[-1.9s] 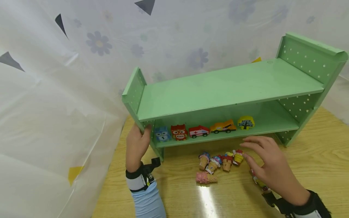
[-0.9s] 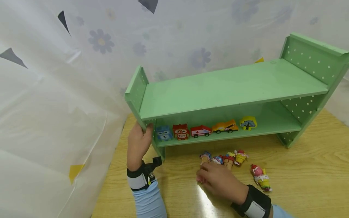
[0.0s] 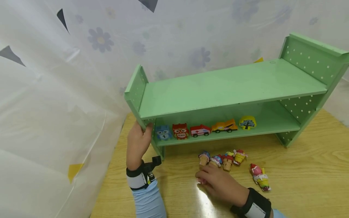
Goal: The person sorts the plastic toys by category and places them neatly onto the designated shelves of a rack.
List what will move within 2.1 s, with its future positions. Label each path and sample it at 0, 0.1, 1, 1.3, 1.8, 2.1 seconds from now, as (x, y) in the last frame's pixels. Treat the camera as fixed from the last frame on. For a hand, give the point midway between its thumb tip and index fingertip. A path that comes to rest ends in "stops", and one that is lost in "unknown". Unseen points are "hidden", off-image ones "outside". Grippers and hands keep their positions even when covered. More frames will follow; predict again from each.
pink pig ice cream cone toy: (203, 180) (205, 177) (223, 160) (214, 149) (173, 114) (154, 105)
right hand: (199, 181) (202, 177) (217, 159) (207, 147) (169, 113) (150, 104)

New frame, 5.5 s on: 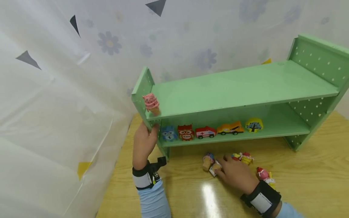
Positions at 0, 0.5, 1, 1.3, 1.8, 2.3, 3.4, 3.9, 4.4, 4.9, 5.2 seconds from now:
blue and white monster cone toy: (215, 168) (214, 172) (218, 169) (214, 164) (214, 163) (208, 160) (165, 97) (167, 100) stops
right hand: (218, 167) (213, 169) (217, 169) (212, 171) (211, 170) (207, 158) (165, 94) (167, 99) (169, 99) (190, 104) (214, 119)

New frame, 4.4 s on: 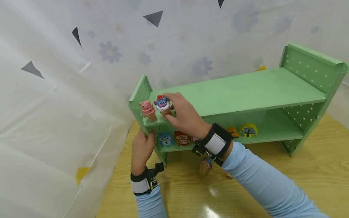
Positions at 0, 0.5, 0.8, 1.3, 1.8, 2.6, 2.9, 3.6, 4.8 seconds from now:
green alien red cone toy: (228, 176) (228, 176) (228, 176) (228, 176) (230, 168) (229, 165) (228, 167) (217, 172) (184, 102)
right hand: (165, 105) (185, 110) (207, 124) (223, 158) (226, 161) (231, 168) (227, 169) (213, 172) (182, 102)

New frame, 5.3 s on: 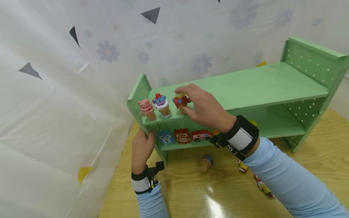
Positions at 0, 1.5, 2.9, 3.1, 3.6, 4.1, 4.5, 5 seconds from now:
blue Stitch pink cone toy: (206, 164) (206, 164) (204, 162) (204, 161) (206, 164) (208, 175) (209, 157) (204, 99)
right hand: (180, 100) (205, 105) (205, 158) (205, 159) (205, 162) (206, 173) (205, 155) (202, 99)

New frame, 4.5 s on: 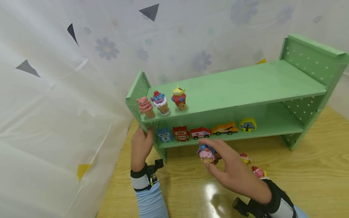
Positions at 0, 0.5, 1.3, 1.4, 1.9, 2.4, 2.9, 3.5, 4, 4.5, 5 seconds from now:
blue Stitch pink cone toy: (207, 154) (202, 97) (197, 95) stops
right hand: (203, 153) (201, 97) (196, 92) (197, 92) (214, 93) (240, 134) (243, 156) (253, 168) (257, 177) (258, 172) (272, 171)

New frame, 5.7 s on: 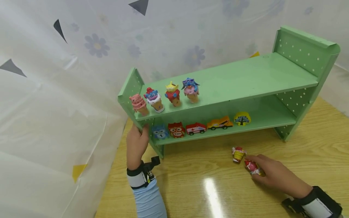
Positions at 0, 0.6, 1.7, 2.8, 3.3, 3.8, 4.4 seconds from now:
pink bear yellow cone toy: (254, 168) (248, 155) (217, 84) (212, 85) stops
right hand: (250, 168) (241, 154) (217, 81) (233, 83) (242, 136) (239, 156) (234, 154)

